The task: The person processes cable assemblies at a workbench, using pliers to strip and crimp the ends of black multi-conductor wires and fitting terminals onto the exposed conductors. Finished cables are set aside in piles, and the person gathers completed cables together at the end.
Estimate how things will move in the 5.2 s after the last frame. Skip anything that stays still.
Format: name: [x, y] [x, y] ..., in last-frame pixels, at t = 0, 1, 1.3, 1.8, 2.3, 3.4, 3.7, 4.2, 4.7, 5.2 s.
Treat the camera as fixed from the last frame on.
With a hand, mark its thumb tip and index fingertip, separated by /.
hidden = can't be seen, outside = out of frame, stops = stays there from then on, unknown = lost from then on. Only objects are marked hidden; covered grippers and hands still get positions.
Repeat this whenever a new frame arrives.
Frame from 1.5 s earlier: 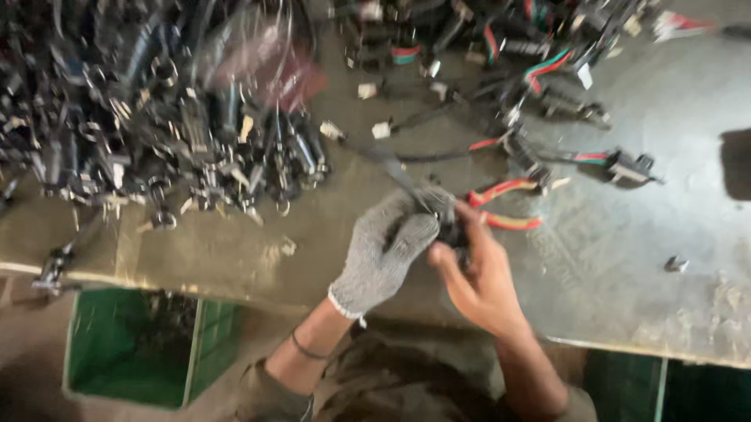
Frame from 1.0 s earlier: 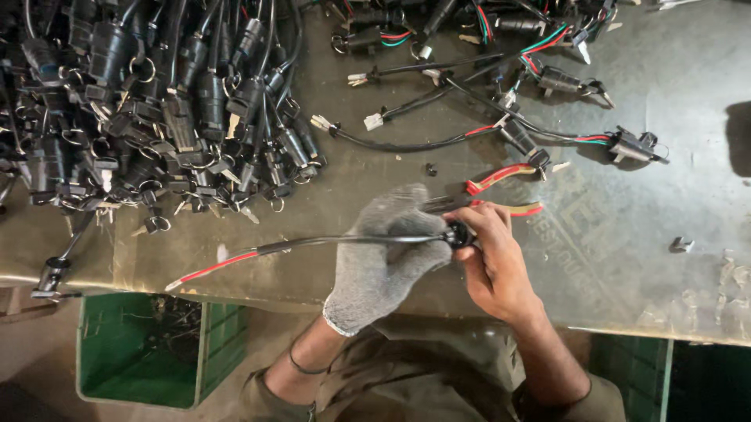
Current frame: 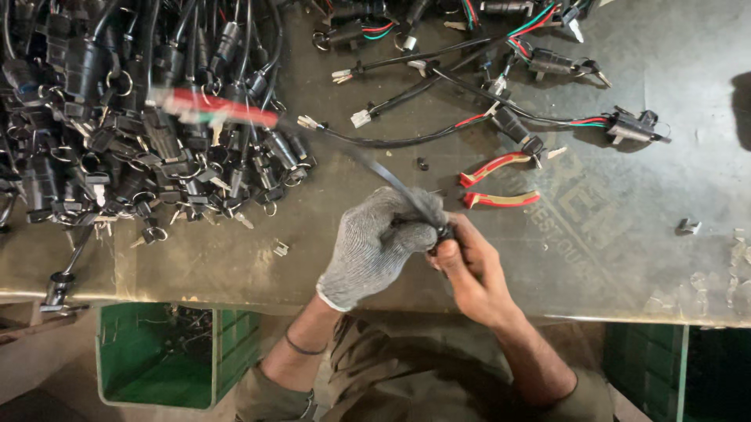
red and yellow pliers: [476, 189] [476, 189] [476, 189] [494, 237] [486, 236] [466, 245] [472, 250] [477, 255] [469, 240] [464, 226]
black key switch with cable: [417, 207] [420, 197] [386, 174] [477, 233] [474, 237] [470, 228] [477, 243] [478, 247] [460, 215] [444, 208]
left hand: [431, 236]/[427, 215] [433, 240]/[444, 238] [385, 206]/[405, 187] [460, 281]/[448, 212] [454, 298]/[439, 212] [441, 277]/[436, 233] [453, 284]/[455, 224] [449, 289]/[457, 227] [437, 263]/[419, 200] [419, 270]/[407, 208]
right hand: [443, 243]/[427, 218] [442, 251]/[438, 215] [441, 238]/[474, 167] [471, 240]/[478, 222] [452, 233]/[481, 223] [448, 243]/[462, 227] [460, 247]/[460, 232] [428, 238]/[458, 230] [464, 244]/[476, 228] [457, 227]/[472, 208]

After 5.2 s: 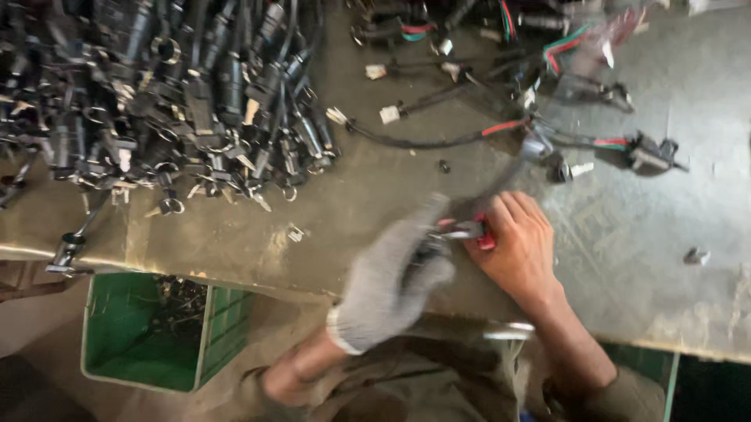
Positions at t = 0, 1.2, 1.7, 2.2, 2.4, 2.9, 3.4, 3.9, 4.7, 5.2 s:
red and yellow pliers: [479, 232] [482, 219] [490, 218] stops
black key switch with cable: [502, 127] [502, 127] [486, 129] [462, 184] [442, 201] [400, 230] [389, 215] [539, 305] [416, 207] [421, 211]
left hand: [431, 269]/[427, 207] [319, 342]/[296, 320] [333, 233]/[308, 215] [393, 349]/[368, 288] [440, 235]/[398, 184] [388, 207]/[400, 212] [330, 186]/[370, 178] [523, 320]/[541, 302] [428, 215]/[431, 197] [453, 238]/[444, 212]
right hand: [468, 233]/[486, 215] [453, 233]/[495, 205] [476, 149]/[482, 120] [513, 155]/[493, 149] [476, 189]/[457, 183] [498, 194]/[461, 206] [416, 250]/[419, 244] outside/[716, 266] [470, 220]/[457, 204] [465, 235]/[460, 212]

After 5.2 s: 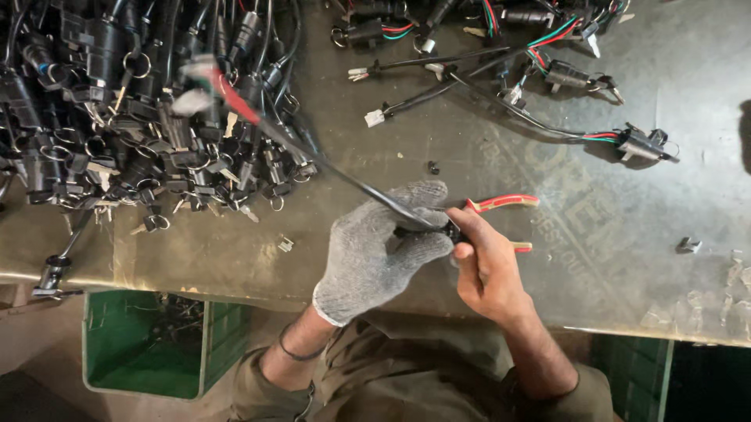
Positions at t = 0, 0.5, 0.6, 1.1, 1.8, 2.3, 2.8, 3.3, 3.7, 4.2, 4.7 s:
red and yellow pliers: [488, 218] [488, 218] [488, 218] [488, 218] [495, 209] [471, 244] [465, 245] [465, 250] [454, 257] [463, 265] [490, 190]
black key switch with cable: [411, 216] [430, 204] [427, 214] [409, 256] [441, 205] [468, 232] [449, 226] [452, 221] [448, 222] [469, 263] hidden
black key switch with cable: [598, 137] [598, 137] [598, 137] [598, 137] [598, 137] [598, 137] [598, 137] [598, 137] [598, 137] [598, 137] [615, 146]
left hand: [444, 242]/[434, 216] [435, 242]/[429, 205] [439, 247]/[449, 222] [436, 298]/[439, 283] [424, 240]/[437, 227] [427, 247]/[439, 227] [447, 269]/[426, 207] [423, 253]/[421, 207] [417, 262]/[423, 205] [429, 298]/[438, 232] [243, 113]/outside
right hand: [457, 236]/[451, 212] [454, 244]/[445, 245] [451, 243]/[443, 245] [446, 294]/[422, 283] [483, 229]/[503, 206] [458, 240]/[468, 223] [448, 256]/[464, 232] [453, 258]/[468, 243] [431, 264]/[451, 238] [444, 257]/[450, 240] [502, 164]/[533, 130]

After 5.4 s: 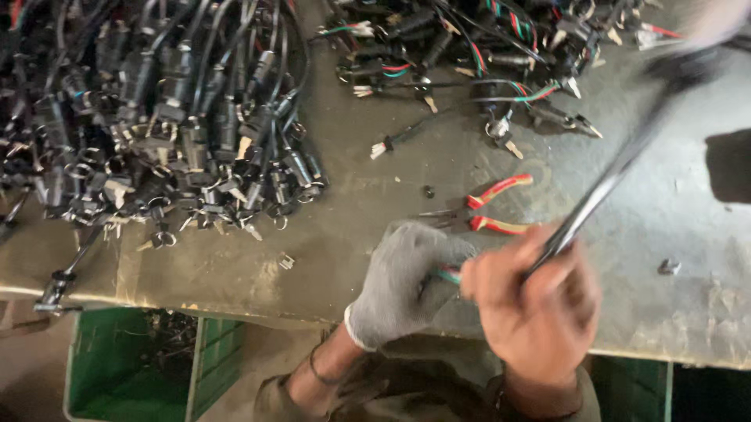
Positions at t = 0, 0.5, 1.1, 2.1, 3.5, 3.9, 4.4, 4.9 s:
red and yellow pliers: [481, 212] [481, 212] [481, 212] [481, 212] [481, 212] [481, 212] [481, 212] [535, 221]
black key switch with cable: [475, 275] [439, 294] [447, 241] [444, 230] [425, 217] [417, 266] [423, 202] [459, 230]
left hand: [452, 279]/[456, 250] [448, 268]/[467, 248] [449, 282]/[452, 289] [422, 241]/[426, 252] [441, 266]/[437, 243] [438, 304]/[451, 280] [439, 252]/[442, 217] [429, 269]/[448, 250]
right hand: [564, 268]/[526, 260] [404, 327]/[411, 314] [471, 255]/[466, 232] [621, 130]/[646, 68] [452, 260]/[447, 263] [441, 289]/[448, 280] [465, 241]/[471, 218] [485, 253]/[481, 231]

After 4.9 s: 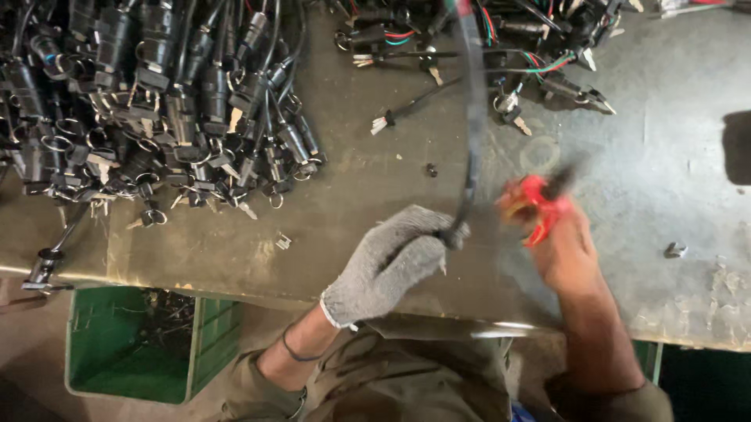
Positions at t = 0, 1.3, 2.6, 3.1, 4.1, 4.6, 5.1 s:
red and yellow pliers: [540, 202] [462, 251] [452, 238] [473, 194] stops
black key switch with cable: [464, 211] [451, 225] [446, 213] [82, 52] hidden hidden hidden
left hand: [430, 250]/[450, 231] [426, 264]/[421, 210] [433, 251]/[421, 191] [169, 46]/outside outside outside outside
right hand: [487, 235]/[483, 212] [461, 255]/[473, 241] [447, 244]/[446, 222] [473, 102]/[488, 42] outside outside outside

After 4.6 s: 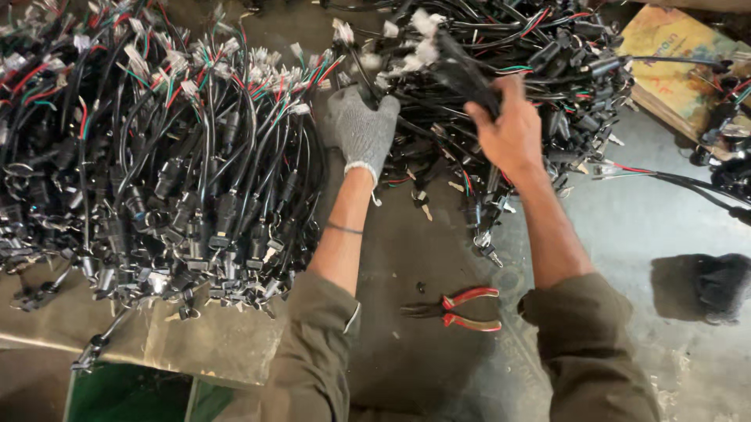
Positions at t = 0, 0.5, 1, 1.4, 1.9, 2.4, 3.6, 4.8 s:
bunch of black switch cables: [487, 96] [470, 118] [440, 177] [433, 181] [432, 190] [437, 204] [653, 232] [700, 296]
left hand: [395, 88]/[365, 78] [413, 92]/[395, 83] [429, 149]/[427, 142] [424, 160]/[424, 156] [419, 175]/[422, 165] [419, 196]/[424, 185] [453, 169]/[442, 174] [487, 258]/[486, 239]
right hand: [466, 102]/[497, 82] [456, 131]/[478, 104] [462, 175]/[460, 158] [493, 76]/[487, 69] [466, 40]/[477, 31] [441, 198]/[435, 171] [657, 171]/[662, 176] outside

